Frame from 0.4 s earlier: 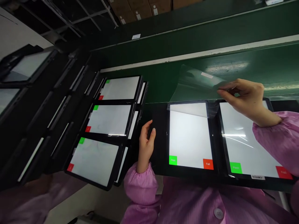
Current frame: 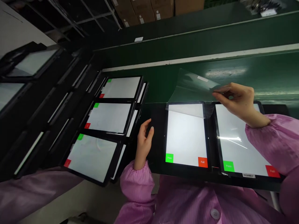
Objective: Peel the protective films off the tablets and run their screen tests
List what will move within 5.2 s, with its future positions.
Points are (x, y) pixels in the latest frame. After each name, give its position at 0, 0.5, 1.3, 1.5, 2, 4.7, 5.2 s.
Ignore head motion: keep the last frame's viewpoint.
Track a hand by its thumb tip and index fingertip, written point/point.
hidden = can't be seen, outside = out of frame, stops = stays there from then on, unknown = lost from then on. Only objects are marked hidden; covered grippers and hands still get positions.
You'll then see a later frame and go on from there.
clear protective film: (192, 93) (192, 93) (195, 93) (193, 97) (191, 134) stops
left hand: (154, 125)/(152, 119) (155, 124)/(152, 119) (176, 178)/(178, 171) (148, 165)/(151, 164) (162, 168)/(167, 162) (171, 99)/(172, 101) (173, 99)/(170, 102)
right hand: (214, 93)/(216, 95) (214, 91)/(212, 95) (213, 91)/(214, 96) (211, 97)/(212, 101) (237, 178)/(218, 160) unknown

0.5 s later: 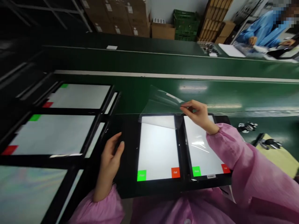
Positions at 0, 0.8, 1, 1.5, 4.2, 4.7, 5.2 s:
clear protective film: (163, 107) (165, 107) (163, 111) (162, 147) stops
left hand: (123, 141)/(120, 134) (146, 204)/(148, 193) (110, 198)/(115, 194) (130, 195)/(136, 186) (143, 112)/(144, 114) stops
right hand: (179, 107)/(178, 110) (178, 107)/(180, 111) (176, 113)/(178, 115) (199, 184)/(185, 170) unknown

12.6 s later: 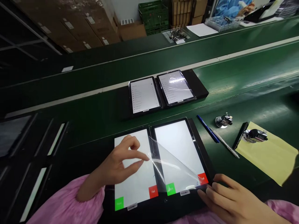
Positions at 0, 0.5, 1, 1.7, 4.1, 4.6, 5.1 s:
clear protective film: (174, 167) (179, 152) (170, 122) (170, 118) (181, 156) stops
clear protective film: (135, 171) (135, 171) (135, 171) (135, 171) (136, 169) (141, 120) (141, 131)
left hand: (138, 156)/(147, 162) (155, 139)/(160, 128) (142, 127)/(145, 127) (130, 146)/(134, 145) (101, 158)/(108, 148) (105, 194)/(99, 166) (126, 206)/(107, 191)
right hand: (212, 195)/(196, 192) (184, 151)/(186, 158) (181, 111)/(184, 113) (180, 109)/(183, 111) (141, 216)/(144, 218) (147, 113)/(148, 114) (145, 125)/(144, 126)

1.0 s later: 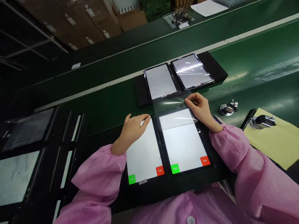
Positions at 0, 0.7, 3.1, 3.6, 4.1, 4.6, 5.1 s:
clear protective film: (174, 111) (174, 108) (185, 142) stops
clear protective film: (143, 152) (143, 152) (144, 152) (146, 111) (147, 121) (146, 117) (142, 120)
left hand: (148, 117)/(150, 117) (138, 132)/(141, 132) (114, 143)/(119, 134) (120, 171)/(113, 150) (138, 182)/(122, 169) (142, 182)/(123, 169) (140, 192)/(122, 169)
right hand: (185, 100)/(187, 101) (184, 98)/(187, 100) (151, 189)/(153, 191) (151, 104)/(153, 104) (150, 114)/(149, 115) (148, 112)/(149, 113) (147, 123)/(152, 123)

